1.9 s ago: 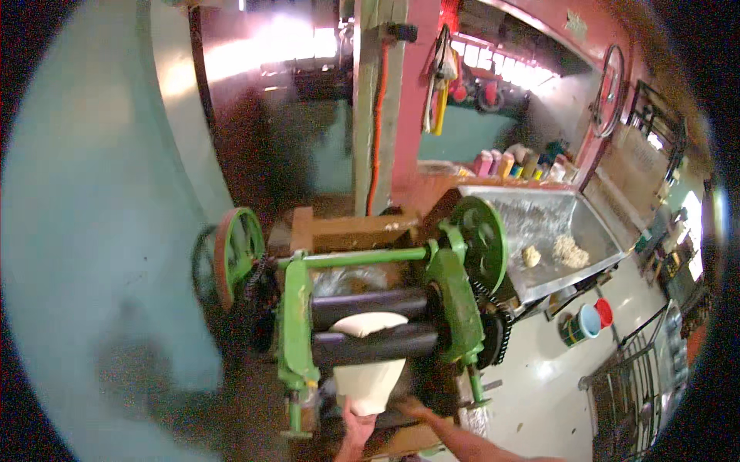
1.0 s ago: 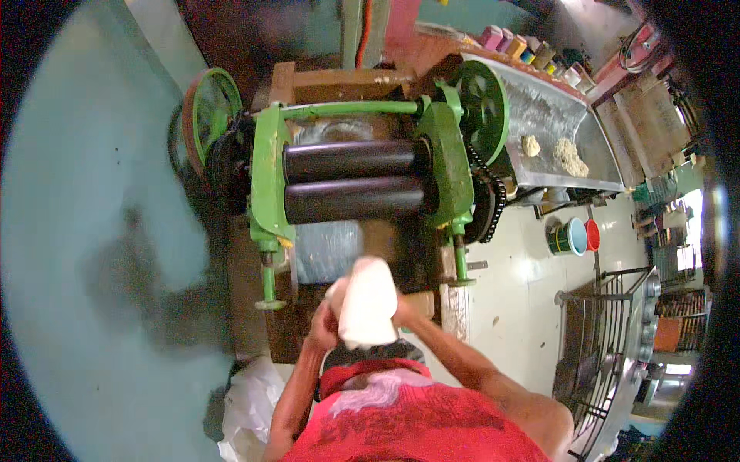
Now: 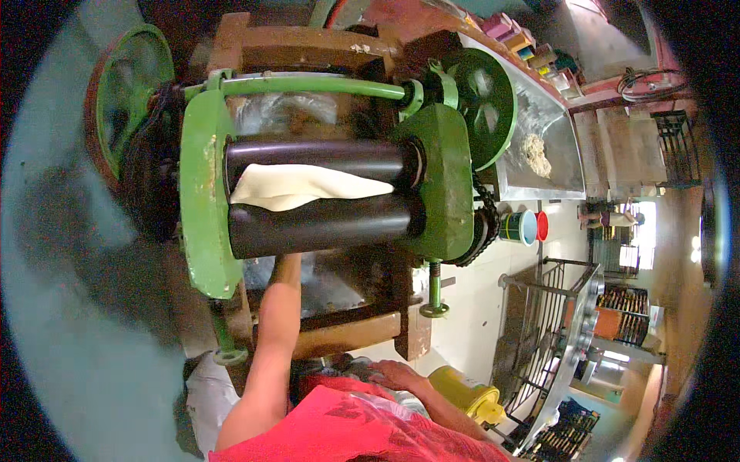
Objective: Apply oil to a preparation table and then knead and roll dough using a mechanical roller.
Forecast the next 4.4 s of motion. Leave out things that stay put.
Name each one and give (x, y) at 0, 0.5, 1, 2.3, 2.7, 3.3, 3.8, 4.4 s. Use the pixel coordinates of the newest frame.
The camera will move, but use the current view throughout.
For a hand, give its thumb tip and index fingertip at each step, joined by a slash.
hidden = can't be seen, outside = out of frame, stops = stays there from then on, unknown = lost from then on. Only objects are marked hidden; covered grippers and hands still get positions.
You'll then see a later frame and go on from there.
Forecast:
pale sheet of dough: (303, 185) (306, 264) (338, 255) (348, 303) (311, 235) (289, 171) (295, 253) (329, 279)
left hand: (285, 209)/(295, 197) (285, 258)/(307, 246) (295, 252)/(325, 235) (310, 296)/(330, 281) (271, 245)/(301, 217) (261, 223)/(273, 208) (266, 249)/(279, 232) (287, 278)/(318, 258)
right hand: (370, 378)/(369, 367) (423, 311)/(430, 302) stops

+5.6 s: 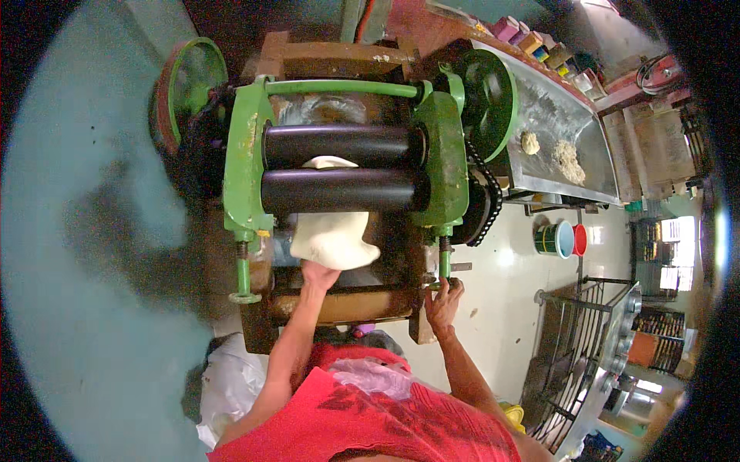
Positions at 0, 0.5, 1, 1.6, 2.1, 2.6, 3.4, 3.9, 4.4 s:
pale sheet of dough: (333, 234) (331, 170) (331, 170) (343, 255) (340, 193) (332, 235) (302, 316) (350, 205) (294, 142)
left hand: (317, 238)/(329, 223) (299, 217)/(321, 200) (302, 194)/(313, 182) (307, 236)/(326, 224) (310, 204)/(325, 193) (306, 259)/(314, 252) (288, 327)/(287, 314) (303, 247)/(314, 223) (307, 221)/(320, 212)
right hand: (428, 289)/(443, 277) (426, 286)/(439, 274) (429, 292)/(443, 278) (367, 267)/(370, 254) (365, 286)/(372, 274) (355, 273)/(353, 264) (303, 314)/(295, 295) (386, 178)/(383, 156) (316, 174)/(308, 151)

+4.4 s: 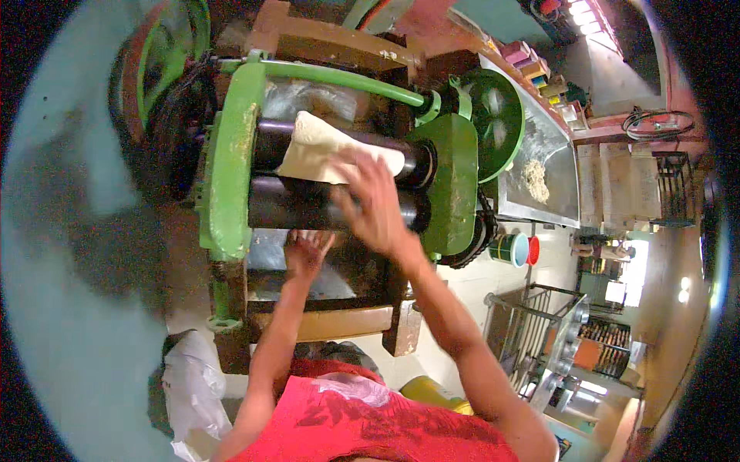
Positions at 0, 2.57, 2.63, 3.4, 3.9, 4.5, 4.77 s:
pale sheet of dough: (330, 152) (306, 307) (304, 318) (391, 228) (366, 160) (326, 233) (323, 285)
left hand: (309, 231)/(323, 222) (264, 351)/(271, 339) (248, 342)/(272, 334) (321, 265)/(325, 235) (321, 223)/(329, 204) (287, 221)/(299, 209) (307, 272)/(325, 260)
right hand: (352, 199)/(348, 170) (347, 266)/(326, 261) (327, 306)/(317, 292) (449, 220)/(439, 191) (312, 206)/(324, 171) (371, 333)/(373, 321) (372, 309)/(385, 284)

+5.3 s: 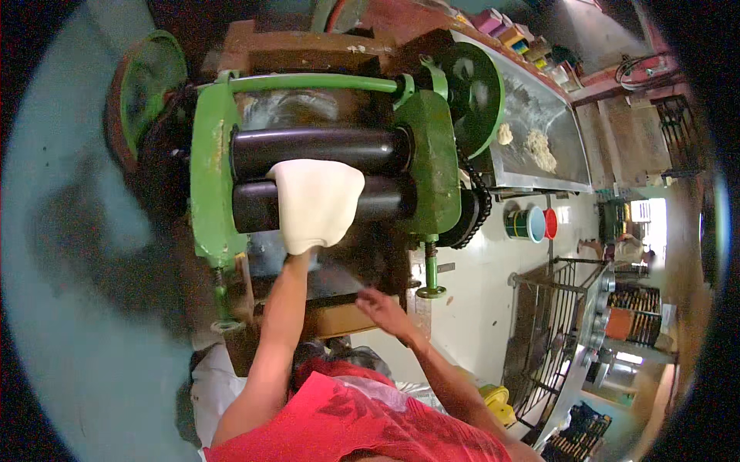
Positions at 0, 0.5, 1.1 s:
pale sheet of dough: (316, 202) (310, 248) (300, 315)
left hand: (309, 219)/(319, 203) (284, 271)/(299, 259) (253, 354)/(272, 337)
right hand: (359, 303)/(361, 295) (337, 294)/(336, 284) (307, 318)/(298, 303)

